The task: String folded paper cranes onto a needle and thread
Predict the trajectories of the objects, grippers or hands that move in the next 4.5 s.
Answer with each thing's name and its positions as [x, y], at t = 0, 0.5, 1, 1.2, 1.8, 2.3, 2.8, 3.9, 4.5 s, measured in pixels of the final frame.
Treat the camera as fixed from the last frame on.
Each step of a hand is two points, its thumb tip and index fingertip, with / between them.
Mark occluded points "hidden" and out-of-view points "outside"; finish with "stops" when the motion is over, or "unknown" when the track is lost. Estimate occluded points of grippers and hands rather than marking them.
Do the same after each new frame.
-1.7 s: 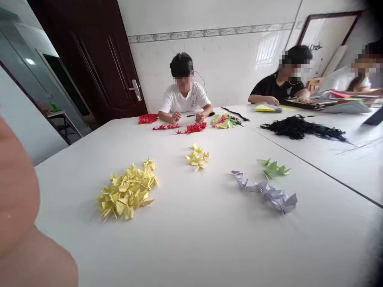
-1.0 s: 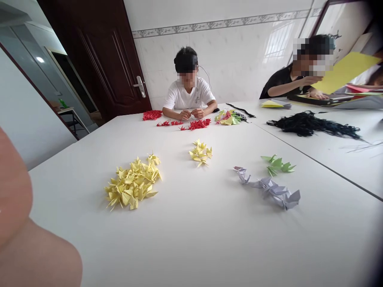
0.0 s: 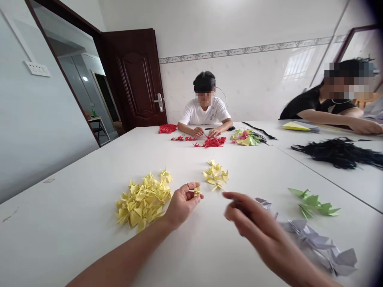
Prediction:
black thread snips: hidden [214, 207] [215, 206] [216, 210] [221, 184] [225, 183] [215, 192] [207, 201] [207, 202]
yellow paper crane: [196, 191] [199, 195] [201, 195] [200, 194] [214, 181] [215, 182] hidden hidden hidden
yellow paper crane: hidden hidden hidden hidden hidden hidden [185, 183] [195, 193] [196, 194]
left hand: [202, 197]/[199, 185] [206, 198]/[204, 192] [207, 198]/[206, 193] [206, 199]/[203, 191] [201, 206]/[201, 192] [168, 178]/[170, 178] [182, 187]/[186, 187] [187, 196]/[193, 199] [188, 196]/[193, 199]
right hand: [224, 212]/[216, 204] [207, 205]/[201, 200] [208, 202]/[203, 200] [206, 207]/[203, 201] [213, 182]/[214, 181] [216, 178]/[216, 179] [206, 190]/[206, 186] [199, 200]/[197, 201] [199, 201]/[198, 204]

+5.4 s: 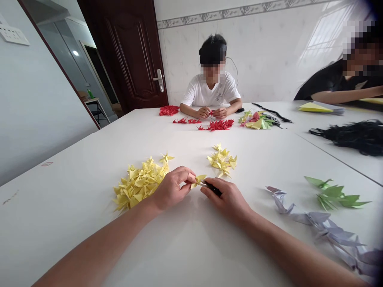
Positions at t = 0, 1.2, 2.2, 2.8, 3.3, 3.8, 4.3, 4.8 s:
black thread snips: [212, 189] [237, 164] [217, 186] [211, 190] [212, 190] [212, 189] [214, 190] [221, 185]
yellow paper crane: [199, 181] [225, 166] hidden hidden hidden hidden hidden hidden
yellow paper crane: hidden hidden [202, 189] [197, 182] [199, 186] [199, 185] [198, 186] [207, 183]
left hand: [190, 182]/[197, 185] [163, 172]/[165, 178] [204, 195]/[203, 182] [199, 183]/[198, 180] [200, 185]/[200, 184] [200, 186]/[201, 185] [200, 185]/[201, 185] [195, 182]/[197, 178]
right hand: [204, 187]/[202, 187] [228, 165]/[227, 162] [204, 186]/[203, 190] [203, 191]/[201, 187] [205, 188]/[200, 186] [205, 188]/[200, 185] [204, 189]/[202, 184] [212, 182]/[210, 181]

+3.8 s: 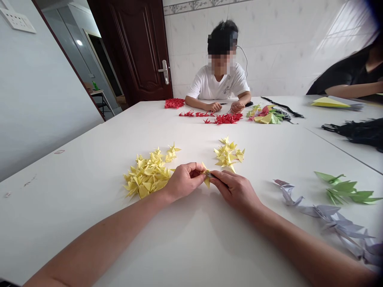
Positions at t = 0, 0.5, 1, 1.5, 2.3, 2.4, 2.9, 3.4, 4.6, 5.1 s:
black thread snips: [219, 179] [222, 181] [229, 176] [256, 155] [257, 155] [256, 155] [255, 156] hidden [217, 178] [215, 178]
yellow paper crane: [206, 175] [206, 176] [214, 173] [241, 154] [241, 156] [241, 156] [240, 157] [240, 156] hidden hidden
yellow paper crane: hidden hidden hidden hidden [183, 169] [184, 168] [197, 171] [201, 173] [206, 171] [204, 171]
left hand: [208, 176]/[208, 176] [208, 176]/[208, 176] [203, 172]/[205, 169] [183, 171]/[187, 167] [184, 167]/[185, 171] [186, 165]/[186, 169] [198, 167]/[195, 171] [202, 169]/[198, 175] [205, 171]/[204, 174] [204, 171]/[205, 174]
right hand: [213, 178]/[207, 176] [212, 180]/[210, 175] [220, 173]/[218, 172] [246, 153]/[244, 155] [246, 154]/[244, 157] [246, 154]/[244, 157] [244, 155]/[244, 157] [247, 150]/[241, 157] [214, 178]/[207, 176] [215, 177]/[208, 174]

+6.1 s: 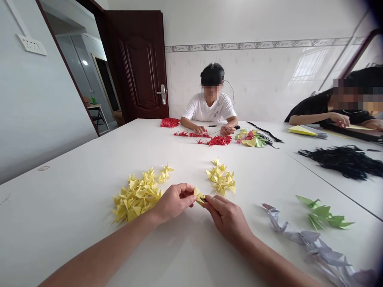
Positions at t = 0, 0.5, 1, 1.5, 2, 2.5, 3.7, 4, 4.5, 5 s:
black thread snips: [206, 202] [207, 203] [206, 206] [207, 204] [215, 211] [232, 192] [222, 201] [222, 202] [222, 206] [218, 205]
yellow paper crane: [199, 196] [198, 197] [198, 200] [198, 199] [197, 202] [219, 188] hidden hidden hidden hidden
yellow paper crane: hidden hidden hidden hidden hidden hidden hidden [162, 202] [192, 196] [200, 203]
left hand: [198, 199]/[200, 200] [197, 199]/[200, 201] [196, 199]/[198, 204] [197, 197]/[199, 203] [197, 198]/[197, 204] [189, 199]/[192, 192] [150, 199]/[161, 198] [158, 205]/[165, 207] [192, 195]/[191, 191] [202, 201]/[204, 200]
right hand: [206, 204]/[202, 207] [206, 204]/[200, 206] [206, 206]/[201, 207] [206, 205]/[199, 206] [208, 208]/[201, 196] [224, 189]/[220, 185] [219, 202]/[214, 194] [218, 203]/[214, 197] [209, 203]/[207, 199] [205, 203]/[205, 207]

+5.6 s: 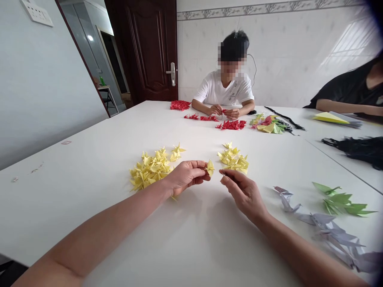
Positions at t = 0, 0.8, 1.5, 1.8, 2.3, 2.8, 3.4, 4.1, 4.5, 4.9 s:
black thread snips: [231, 179] [227, 183] [227, 184] [230, 183] [230, 183] [242, 169] [227, 186] [231, 182] [226, 179] [225, 182]
yellow paper crane: [210, 168] [213, 174] [212, 174] [207, 169] [217, 173] [230, 166] hidden hidden hidden hidden
yellow paper crane: hidden hidden hidden hidden hidden hidden [201, 175] [215, 177] [211, 167] [211, 170]
left hand: [210, 172]/[212, 169] [214, 179]/[214, 171] [214, 179]/[213, 171] [209, 173]/[211, 169] [206, 180]/[209, 172] [171, 190]/[184, 189] [204, 169]/[207, 164] [216, 183]/[218, 177] [211, 172]/[214, 168] [211, 174]/[215, 166]
right hand: [222, 177]/[218, 174] [218, 180]/[215, 184] [218, 180]/[214, 184] [216, 183]/[216, 172] [224, 178]/[220, 176] [234, 166]/[233, 165] [217, 182]/[214, 179] [220, 178]/[217, 180] [220, 179]/[215, 176] [217, 181]/[212, 180]

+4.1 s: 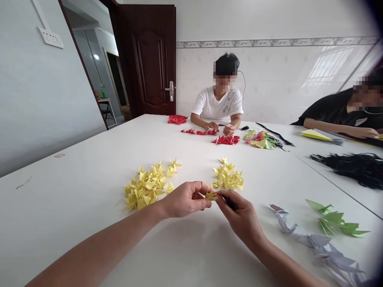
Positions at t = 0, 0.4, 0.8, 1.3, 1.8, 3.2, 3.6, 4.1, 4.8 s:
black thread snips: [228, 202] [222, 198] [222, 201] [222, 201] [223, 203] [240, 190] [240, 185] [242, 187] [225, 205]
yellow paper crane: [211, 195] [207, 185] [207, 189] [208, 190] [211, 193] [225, 185] [228, 183] hidden hidden
left hand: [213, 202]/[215, 196] [208, 190]/[211, 186] [208, 193]/[212, 184] [209, 194]/[212, 182] [207, 195]/[216, 187] [201, 189]/[203, 180] [171, 189]/[181, 188] [165, 186]/[175, 186] [195, 182]/[196, 177]
right hand: [216, 197]/[214, 199] [217, 198]/[212, 194] [214, 200]/[209, 198] [214, 199]/[209, 201] [213, 199]/[211, 207] [230, 186]/[228, 185] [231, 182]/[231, 180] [232, 183]/[231, 182] [215, 202]/[212, 196]

